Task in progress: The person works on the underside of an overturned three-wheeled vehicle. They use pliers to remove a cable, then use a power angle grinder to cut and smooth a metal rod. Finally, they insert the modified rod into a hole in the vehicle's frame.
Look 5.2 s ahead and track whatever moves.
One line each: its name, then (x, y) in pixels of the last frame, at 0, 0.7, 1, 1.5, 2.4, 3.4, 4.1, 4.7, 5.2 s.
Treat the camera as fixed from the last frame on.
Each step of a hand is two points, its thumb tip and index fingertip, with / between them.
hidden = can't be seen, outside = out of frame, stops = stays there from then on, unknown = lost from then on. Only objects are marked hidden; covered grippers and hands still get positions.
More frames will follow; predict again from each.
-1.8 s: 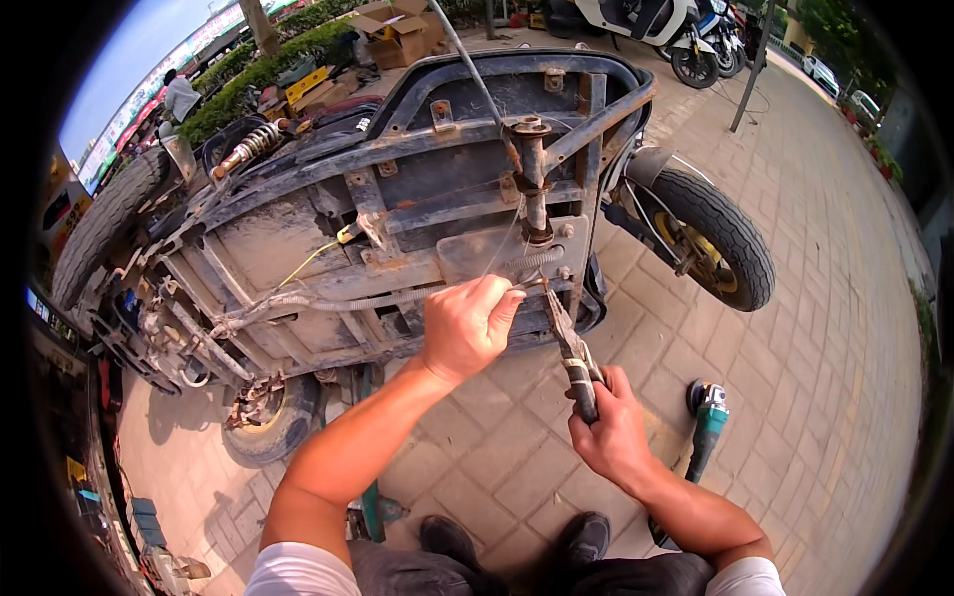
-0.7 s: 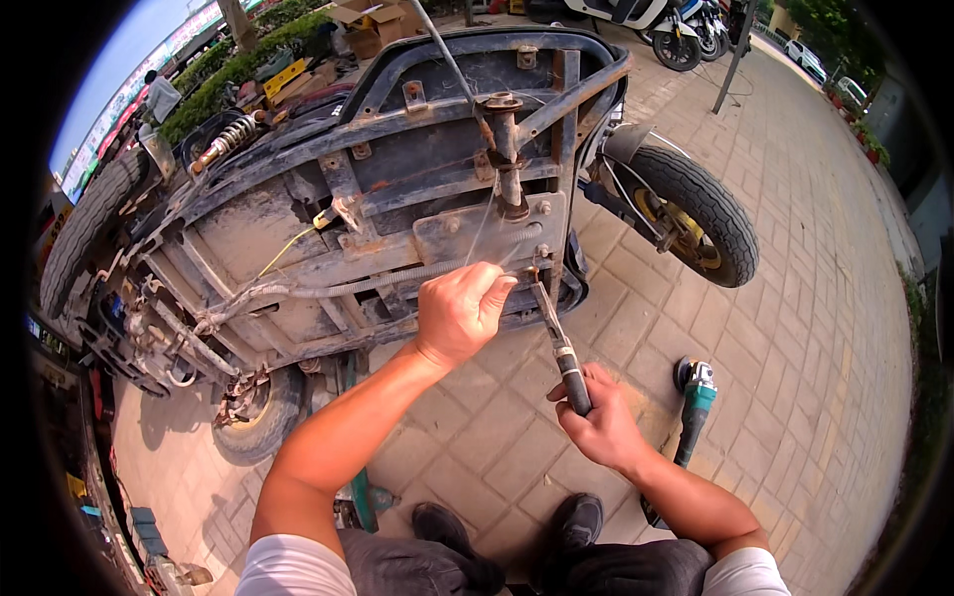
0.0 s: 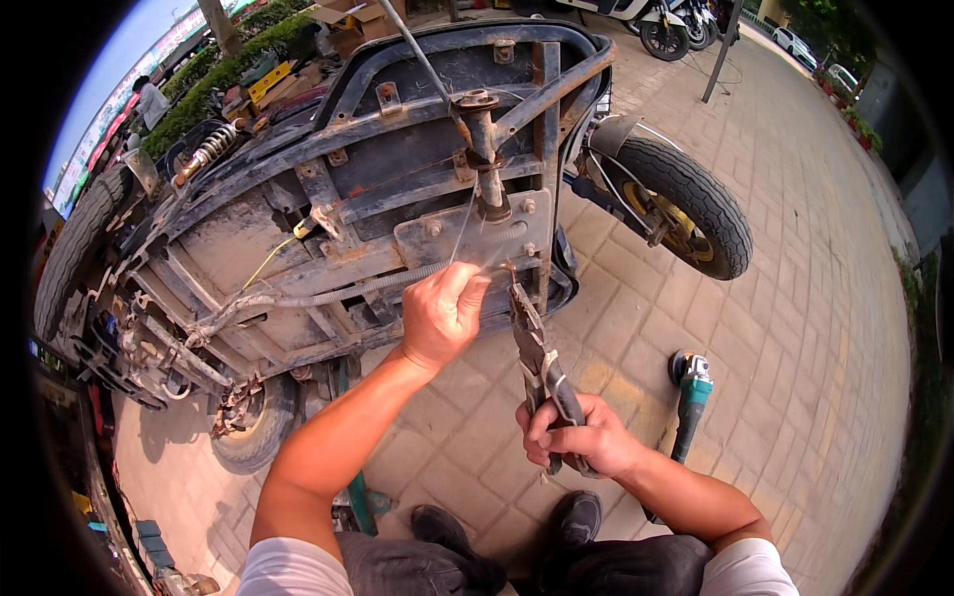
metal pliers with dark handles: (543, 372) (541, 371) (551, 352) (541, 389) (603, 398) (617, 394) (596, 385) (544, 399) (555, 383)
thin wire cable with hooked end: (456, 250) (448, 252) (451, 254) (456, 263) (465, 306) (461, 303) (453, 287) (455, 282) (452, 269)
left hand: (489, 273)/(473, 275) (488, 280)/(473, 282) (497, 282)/(481, 283) (493, 318)/(487, 307) (509, 397)/(499, 370) (511, 400)/(499, 374) (483, 355)/(477, 345) (481, 329)/(476, 322) (503, 315)/(493, 309)
right hand: (544, 447)/(541, 440) (549, 448)/(539, 435) (539, 441)/(533, 436) (545, 451)/(532, 437) (643, 435)/(619, 400) (656, 420)/(646, 401) (612, 446)/(586, 424) (558, 471)/(531, 449) (537, 460)/(546, 450)

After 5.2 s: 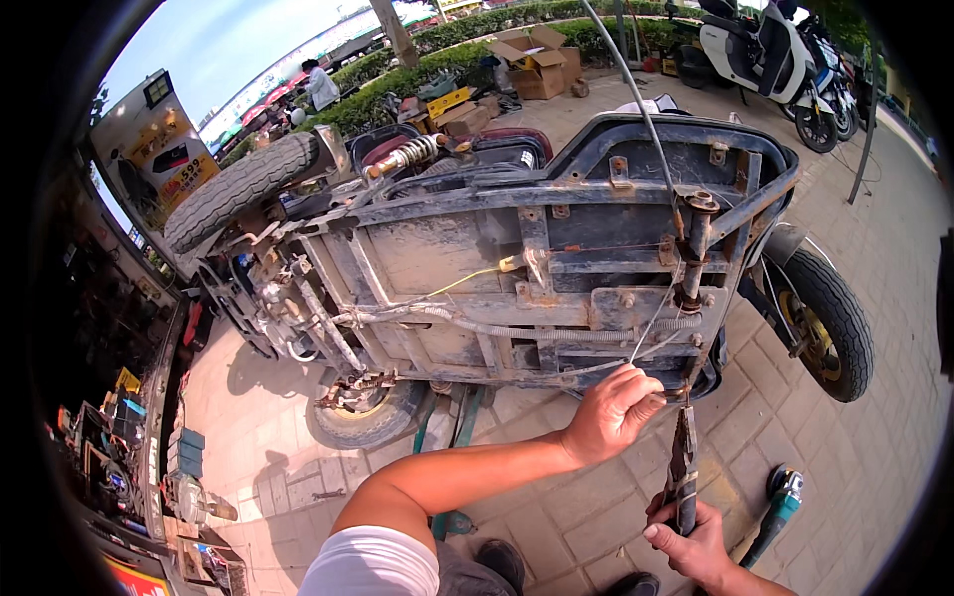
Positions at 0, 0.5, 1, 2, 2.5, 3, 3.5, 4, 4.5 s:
metal pliers with dark handles: (684, 469) (690, 452) (685, 455) (705, 523) (693, 530) stops
thin wire cable with hooked end: (638, 350) (629, 341) (615, 343) (632, 350) (639, 365) stops
old gray rod with rusty tip: (638, 97) (638, 97) (638, 97) (638, 97) (638, 97) (638, 97) (591, 58) (560, 89) (578, 92)
left hand: (666, 400)/(657, 393) (657, 392)/(648, 383) (648, 394)/(637, 387) (571, 391)/(604, 383) (557, 385)/(581, 356) (594, 219)/(590, 194) (587, 24)/(596, 46) (554, 54)/(569, 76) (551, 52)/(566, 68)
right hand: (644, 533)/(653, 526) (666, 505)/(672, 516) (667, 491)/(683, 487) (705, 549)/(716, 541) (700, 499)/(704, 483) (674, 507)/(678, 492) (667, 509)/(671, 490) (662, 495)/(664, 480) (648, 358)/(653, 361)

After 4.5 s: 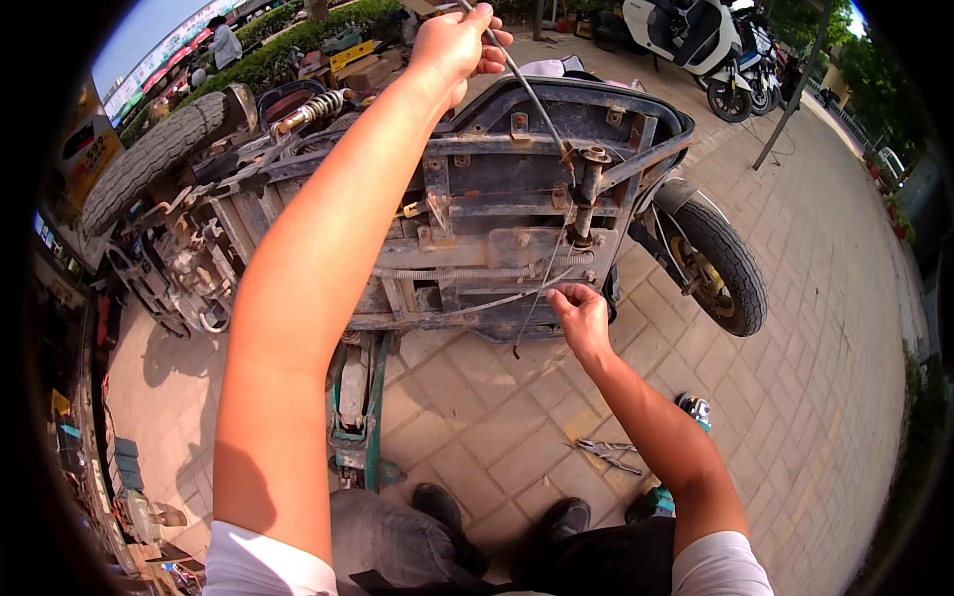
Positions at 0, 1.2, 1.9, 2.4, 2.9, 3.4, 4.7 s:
thin wire cable with hooked end: (538, 295) (586, 331) (832, 390) hidden hidden hidden hidden
old gray rod with rusty tip: (501, 49) (504, 41) (197, 238) (210, 285) hidden hidden hidden
left hand: (482, 11)/(493, 26) (495, 5)/(503, 20) (187, 238)/(210, 230) (279, 297)/(305, 297) outside (275, 332)/(286, 339) (171, 275)/(184, 272)
right hand: (548, 292)/(553, 295) (622, 404)/(627, 406) (881, 426)/(875, 419) (584, 29)/(598, 19) (850, 229)/(832, 211) (548, 233)/(562, 223) (235, 222)/(252, 233)

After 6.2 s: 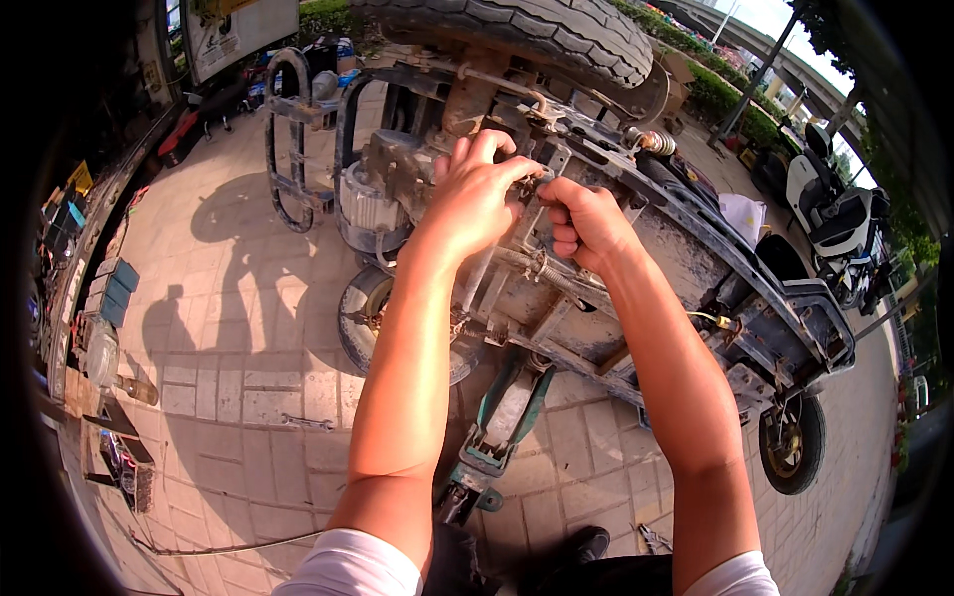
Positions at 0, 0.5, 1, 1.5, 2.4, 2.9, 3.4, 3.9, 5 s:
left hand: (515, 208)/(530, 172) (518, 208)/(528, 185) (525, 206)/(531, 179) (377, 429)/(383, 411) (490, 173)/(491, 192) (478, 158)/(482, 170) (463, 165)/(475, 167) (441, 204)/(460, 204) (322, 424)/(330, 423)
right hand: (545, 187)/(553, 201) (609, 199)/(608, 212) (818, 159)/(820, 158) (649, 291)/(656, 272) (578, 426)/(580, 403) (580, 399)/(583, 376) (579, 361)/(583, 344) (578, 371)/(581, 354) (499, 446)/(500, 426)

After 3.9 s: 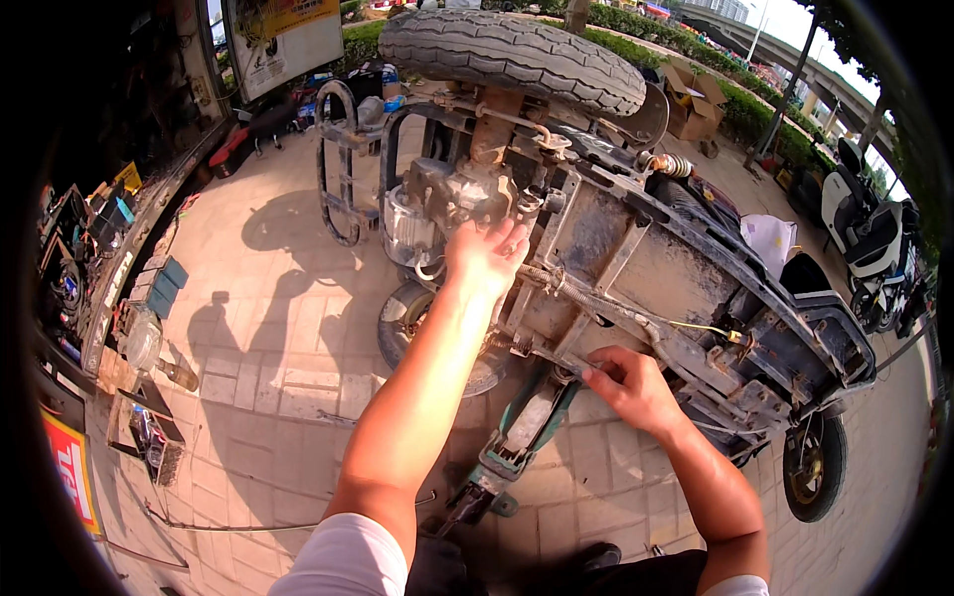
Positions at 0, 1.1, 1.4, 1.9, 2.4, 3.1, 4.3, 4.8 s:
long shiny rod with bent end: (283, 526) (283, 526) (283, 526) (283, 526) (283, 526) (283, 526) (283, 526) (309, 513)
left hand: (473, 223)/(491, 225) (355, 417)/(363, 417) (360, 475)/(366, 480) (508, 381)/(499, 366) (336, 508)/(326, 506) (360, 362)/(369, 375) (366, 530)/(362, 520) (355, 519)/(353, 513)
right hand: (588, 376)/(595, 362) (516, 448)/(520, 430) (377, 368)/(394, 330) (508, 369)/(509, 346) (534, 406)/(536, 373) (528, 394)/(532, 366) (575, 492)/(570, 474) (570, 495)/(566, 478)

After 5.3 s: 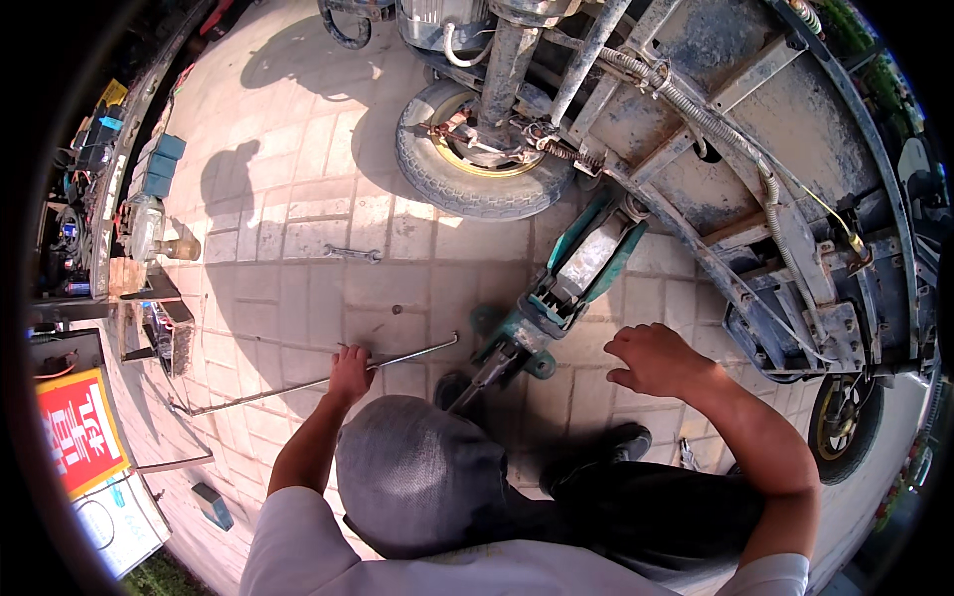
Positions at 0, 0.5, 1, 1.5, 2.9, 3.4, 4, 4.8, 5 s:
long shiny rod with bent end: (317, 383) (386, 337) (834, 302) (890, 371) (845, 220) (830, 158) (818, 138) (703, 9) (700, 26)
left hand: (364, 367)/(365, 359) (355, 329)/(357, 323) (678, 263)/(677, 252) (698, 271)/(683, 263) (760, 175)/(733, 149) (737, 104)/(716, 66) outside outside outside
right hand: (614, 376)/(615, 357) (594, 367)/(601, 349) (741, 255)/(692, 219) (886, 293)/(864, 293) (880, 300)/(867, 289) (882, 292)/(871, 289) (885, 295)/(876, 290) (879, 299)/(858, 312) (873, 302)/(849, 316)

